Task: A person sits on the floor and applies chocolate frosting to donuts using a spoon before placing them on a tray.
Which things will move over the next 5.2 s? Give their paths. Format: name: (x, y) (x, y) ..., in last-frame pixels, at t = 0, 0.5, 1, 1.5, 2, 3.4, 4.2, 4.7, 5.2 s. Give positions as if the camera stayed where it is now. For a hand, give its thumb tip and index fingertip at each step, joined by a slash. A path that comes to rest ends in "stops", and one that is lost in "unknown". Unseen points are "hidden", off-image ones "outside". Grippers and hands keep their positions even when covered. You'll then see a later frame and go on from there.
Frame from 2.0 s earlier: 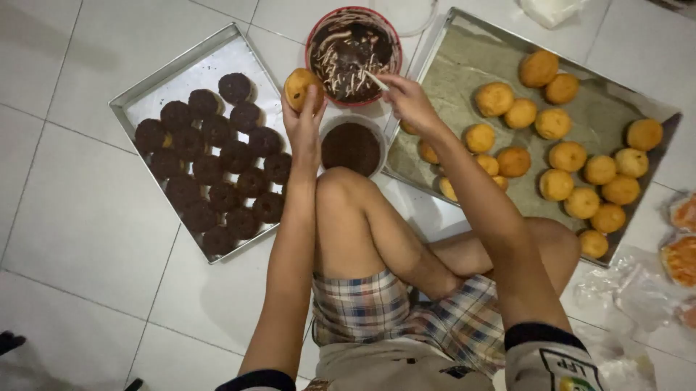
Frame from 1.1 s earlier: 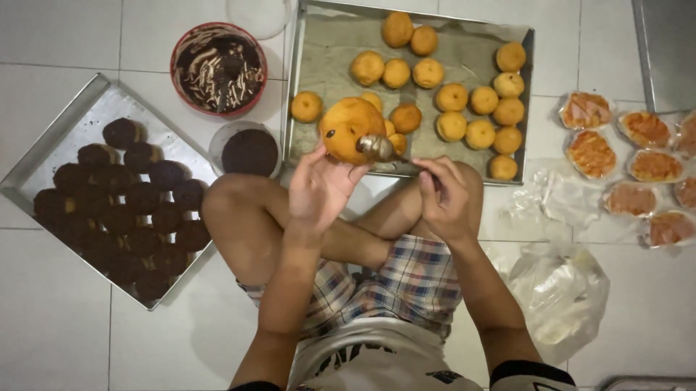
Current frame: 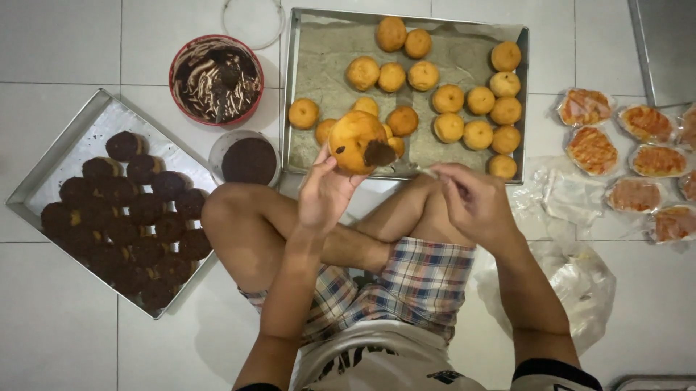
round golden donut: (357, 142) (358, 142) (356, 141) (358, 142) (363, 149) (350, 151) (355, 155) (346, 152) (208, 111)
metal spoon: (408, 165) (403, 162) (407, 161) (413, 166) (416, 163) (418, 158) (424, 149) (413, 153) (324, 81)
left hand: (334, 158)/(341, 120) (347, 161)/(340, 118) (345, 161)/(336, 118) (341, 158)/(334, 121) (340, 165)/(347, 129) (324, 163)/(346, 131) (331, 173)/(342, 133) (323, 171)/(330, 134) (195, 131)/(186, 109)
right hand: (443, 179)/(426, 169) (444, 178)/(424, 166) (456, 176)/(438, 163) (462, 180)/(440, 172) (464, 177)/(445, 166) (450, 175)/(436, 161) (470, 169)/(454, 157) (457, 170)/(444, 160) (357, 93)/(347, 87)

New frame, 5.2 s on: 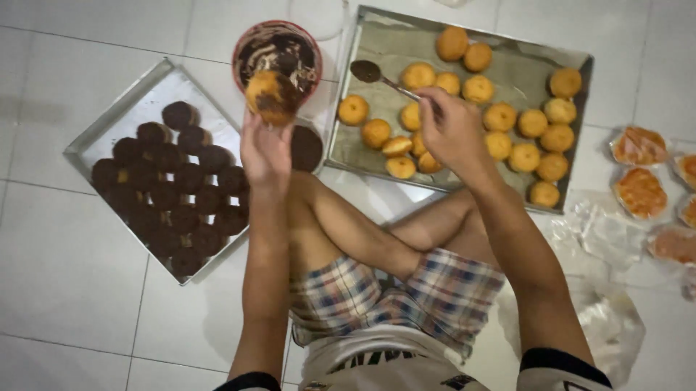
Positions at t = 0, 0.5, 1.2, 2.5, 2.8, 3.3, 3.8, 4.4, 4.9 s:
round golden donut: (271, 97) (236, 52) (230, 61) (377, 131) (400, 142) (413, 151) (410, 150) (413, 157) (414, 163)
metal spoon: (393, 85) (314, 71) (309, 76) (448, 146) (471, 161) (477, 174) (473, 178) (483, 180) (493, 171)
left hand: (256, 114)/(250, 92) (231, 60)/(220, 49) (226, 69)/(216, 61) (345, 146)/(362, 109) (368, 160)/(383, 124) (390, 168)/(397, 124) (400, 181)/(384, 137) (410, 188)/(391, 151) (392, 185)/(394, 148)
right hand: (423, 101)/(414, 94) (331, 74)/(330, 73) (324, 74)/(324, 81) (492, 160)/(480, 154) (517, 176)/(505, 172) (512, 190)/(505, 184) (513, 196)/(505, 188) (524, 199)/(514, 192) (531, 191)/(522, 184)

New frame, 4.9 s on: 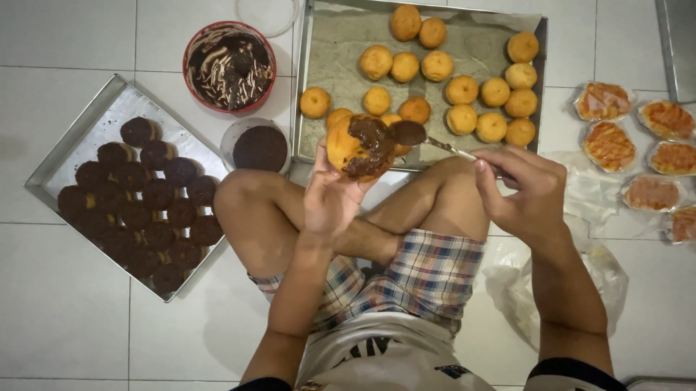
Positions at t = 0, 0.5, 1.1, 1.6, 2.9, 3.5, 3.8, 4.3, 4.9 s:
round golden donut: (360, 147) (357, 139) (374, 140) (363, 137) (363, 144) (370, 154) (364, 152) (359, 149) (375, 155)
metal spoon: (438, 144) (430, 152) (417, 165) (439, 147) (420, 168) (427, 154) (415, 164) (424, 159) (429, 141)
left hand: (340, 172)/(338, 135) (344, 168)/(333, 138) (366, 174)/(353, 125) (344, 160)/(341, 115) (340, 160)/(355, 124) (350, 170)/(354, 127) (343, 171)/(346, 128) (338, 169)/(343, 129) (359, 172)/(357, 127)
right hand: (478, 159)/(468, 154) (467, 164)/(458, 159) (453, 169)/(432, 156) (475, 166)/(461, 155) (457, 179)/(448, 179) (465, 166)/(452, 168) (451, 169)/(445, 169) (464, 165)/(458, 169) (468, 153)/(459, 154)

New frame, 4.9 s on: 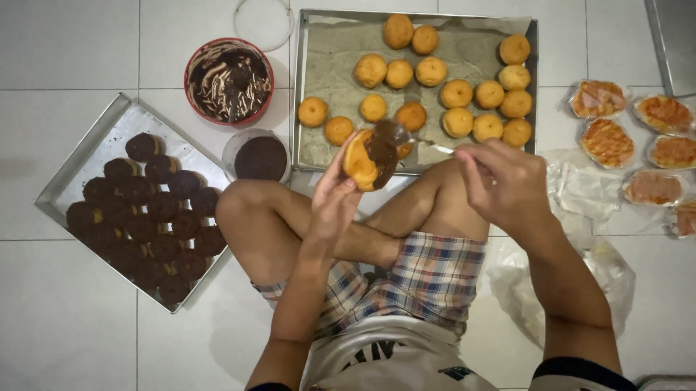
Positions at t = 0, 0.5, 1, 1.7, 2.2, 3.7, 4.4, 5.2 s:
metal spoon: (422, 142) (424, 153) (429, 151) (437, 148) (434, 179) (418, 169) (427, 160) (417, 161)
left hand: (354, 175)/(352, 132) (361, 174)/(357, 131) (357, 177)/(356, 132) (351, 180)/(350, 129) (361, 194)/(347, 132) (373, 195)/(355, 139) stops
right hand: (460, 153)/(451, 154) (466, 159)/(458, 161) (467, 158)/(459, 161) (482, 153)/(481, 157) (480, 184)/(475, 188) (463, 176)/(449, 166) (459, 168)/(450, 168) (461, 167)/(444, 162)

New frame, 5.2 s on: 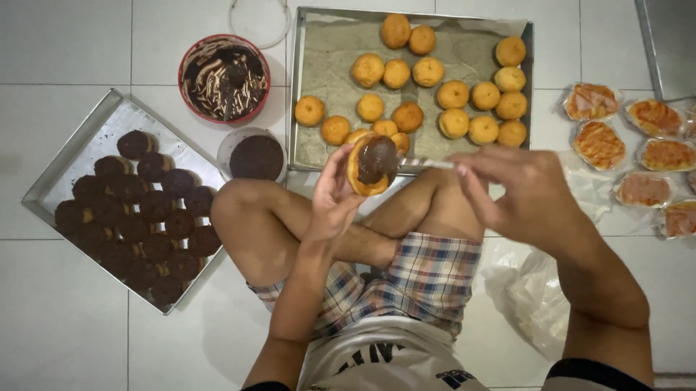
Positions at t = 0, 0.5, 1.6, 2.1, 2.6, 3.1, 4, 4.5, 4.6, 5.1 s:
round golden donut: (372, 164) (372, 162) (372, 158) (370, 151) (371, 152) (363, 146) (359, 142) (355, 142) (355, 142) (350, 141)
metal spoon: (416, 163) (414, 168) (413, 172) (412, 162) (413, 159) (414, 153) (405, 167) (403, 165) stops
left hand: (368, 192)/(352, 145) (369, 191)/(353, 143) (355, 174)/(356, 139) (353, 166)/(353, 127) (357, 169)/(357, 128) (352, 165)/(346, 124) (346, 165)/(333, 123) (339, 166)/(330, 128) (337, 166)/(328, 127) (329, 167)/(327, 132)
right hand: (460, 169)/(444, 164) (461, 174)/(443, 165) (458, 174)/(441, 168) (455, 168)/(442, 163) (453, 164)/(440, 158) (455, 158)/(446, 155) (441, 178)/(431, 169) (437, 177)/(428, 165) (444, 173)/(434, 165) (448, 166)/(431, 158)

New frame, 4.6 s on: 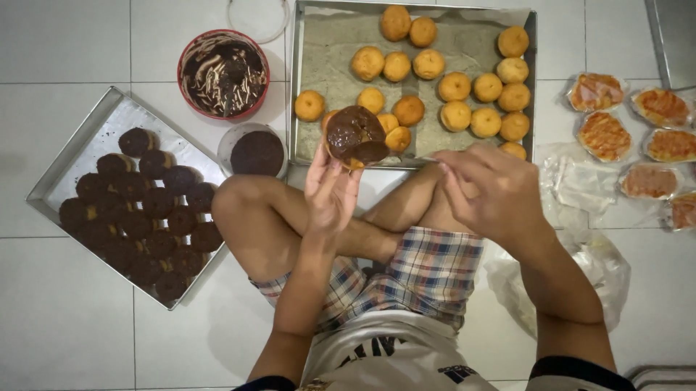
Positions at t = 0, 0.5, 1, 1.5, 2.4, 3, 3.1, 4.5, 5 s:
metal spoon: (405, 156) (400, 155) (402, 154) (409, 156) (405, 163) (411, 161) (426, 156) (422, 157) (416, 160)
right hand: (444, 165)/(434, 157) (449, 158)/(432, 151) (443, 173)/(428, 158) (449, 172)/(431, 158) (445, 170)/(429, 166) (460, 171)/(441, 160) (470, 169)/(453, 159) (456, 169)/(442, 158) (450, 173)/(432, 165)

